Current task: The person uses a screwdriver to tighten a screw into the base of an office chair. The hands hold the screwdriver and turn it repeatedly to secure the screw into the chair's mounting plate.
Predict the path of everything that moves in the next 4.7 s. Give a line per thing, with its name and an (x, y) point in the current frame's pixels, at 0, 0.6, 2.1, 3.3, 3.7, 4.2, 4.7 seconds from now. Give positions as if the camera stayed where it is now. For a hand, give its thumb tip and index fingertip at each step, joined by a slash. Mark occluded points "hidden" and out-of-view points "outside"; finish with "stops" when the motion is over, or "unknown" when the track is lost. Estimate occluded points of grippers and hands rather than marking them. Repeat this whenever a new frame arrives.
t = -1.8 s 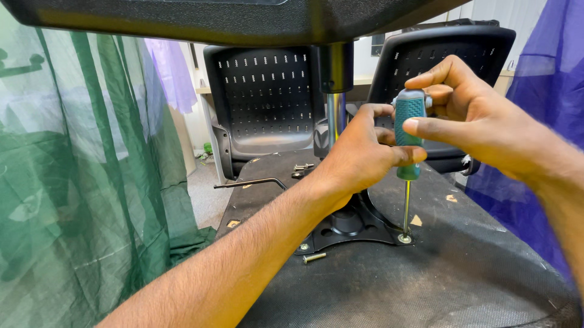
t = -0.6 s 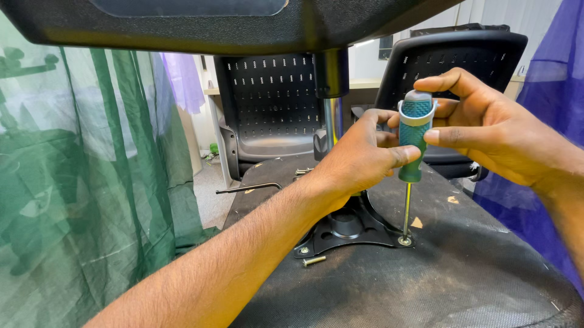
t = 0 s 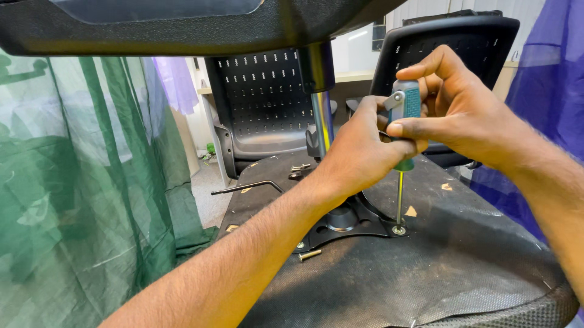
left hand: (421, 145)/(391, 107) (411, 139)/(397, 107) (410, 142)/(368, 86) (402, 143)/(390, 113) (411, 149)/(373, 92) (396, 145)/(392, 110) (416, 150)/(377, 101)
right hand: (398, 128)/(403, 81) (418, 117)/(403, 77) (396, 119)/(397, 78) (420, 123)/(402, 80) (399, 131)/(400, 84) (408, 122)/(390, 84) (394, 124)/(390, 85)

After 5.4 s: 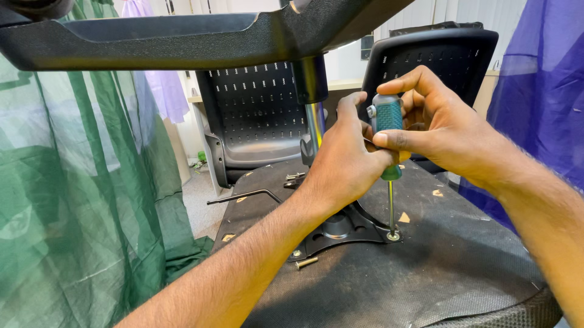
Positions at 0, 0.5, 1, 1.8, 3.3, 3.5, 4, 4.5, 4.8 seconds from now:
left hand: (395, 154)/(356, 95) (384, 152)/(374, 116) (396, 155)/(363, 104) (397, 155)/(367, 102) (405, 156)/(386, 117) (402, 155)/(364, 103) (382, 148)/(377, 119) (394, 152)/(363, 99) (388, 155)/(382, 116)
right hand: (382, 139)/(380, 97) (396, 135)/(377, 97) (389, 139)/(381, 98) (380, 133)/(381, 93) (393, 133)/(387, 89) (385, 139)/(390, 91) (408, 129)/(388, 89) (380, 140)/(384, 88) (402, 131)/(383, 92)

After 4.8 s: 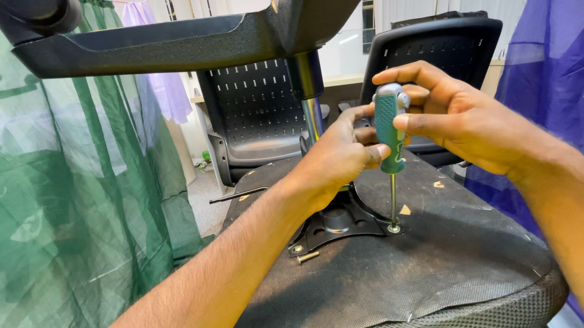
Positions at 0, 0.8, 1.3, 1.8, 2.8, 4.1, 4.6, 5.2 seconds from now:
left hand: (385, 149)/(378, 110) (399, 147)/(368, 98) (415, 149)/(381, 98) (400, 147)/(389, 107) (409, 148)/(379, 108) (402, 149)/(385, 110) (413, 151)/(374, 108) (398, 147)/(378, 114)
right hand: (398, 125)/(378, 86) (398, 118)/(386, 82) (388, 132)/(387, 82) (403, 127)/(378, 84) (391, 124)/(388, 77) (403, 125)/(386, 88) (386, 131)/(389, 81) (392, 130)/(382, 86)

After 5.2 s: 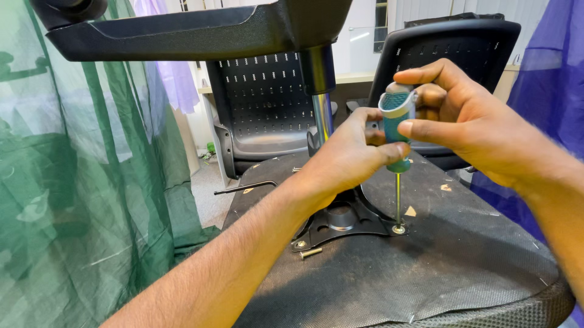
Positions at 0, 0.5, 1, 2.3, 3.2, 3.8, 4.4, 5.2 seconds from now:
green and grey screwdriver: (398, 144) (401, 144) (412, 144) (402, 143) (403, 143) (404, 144) (400, 143) (408, 143)
left hand: (409, 147)/(389, 114) (405, 146)/(383, 106) (427, 150)/(378, 97) (396, 142)/(387, 110) (425, 146)/(395, 105) (408, 145)/(407, 120) (410, 143)/(386, 108) (411, 140)/(383, 104)
right hand: (404, 130)/(396, 85) (403, 125)/(392, 83) (401, 121)/(414, 78) (411, 121)/(395, 81) (399, 131)/(397, 83) (427, 114)/(409, 82) (401, 125)/(396, 86) (407, 123)/(400, 84)

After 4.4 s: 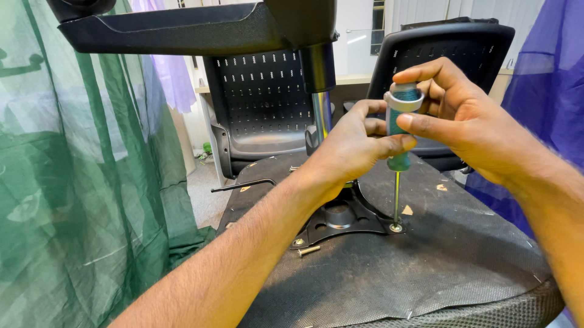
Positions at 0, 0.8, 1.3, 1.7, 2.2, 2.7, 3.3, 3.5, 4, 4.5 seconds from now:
left hand: (410, 142)/(386, 108) (412, 139)/(383, 103) (417, 141)/(384, 97) (411, 144)/(384, 105) (402, 153)/(372, 96) (397, 146)/(376, 109) (411, 145)/(377, 99) (397, 138)/(386, 109) (414, 149)/(384, 98) (402, 139)/(394, 105)
right hand: (402, 124)/(397, 85) (408, 122)/(401, 84) (414, 124)/(405, 78) (417, 122)/(396, 76) (388, 137)/(385, 80) (413, 119)/(397, 79) (401, 126)/(398, 78) (408, 127)/(386, 80) (397, 135)/(400, 83) (422, 120)/(404, 78)

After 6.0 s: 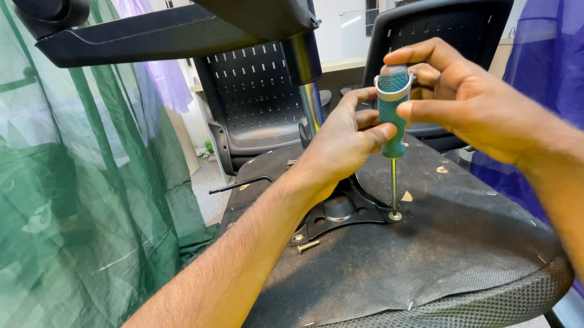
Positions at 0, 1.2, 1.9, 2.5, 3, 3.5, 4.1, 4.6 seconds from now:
left hand: (391, 126)/(378, 92) (410, 135)/(380, 94) (397, 134)/(381, 98) (394, 130)/(377, 92) (404, 139)/(363, 80) (398, 133)/(393, 94) (394, 131)/(375, 89) (410, 141)/(371, 89)
right hand: (405, 113)/(391, 68) (394, 118)/(392, 68) (407, 116)/(396, 69) (406, 114)/(389, 65) (380, 124)/(383, 67) (408, 115)/(388, 70) (407, 111)/(391, 70) (394, 118)/(392, 69)

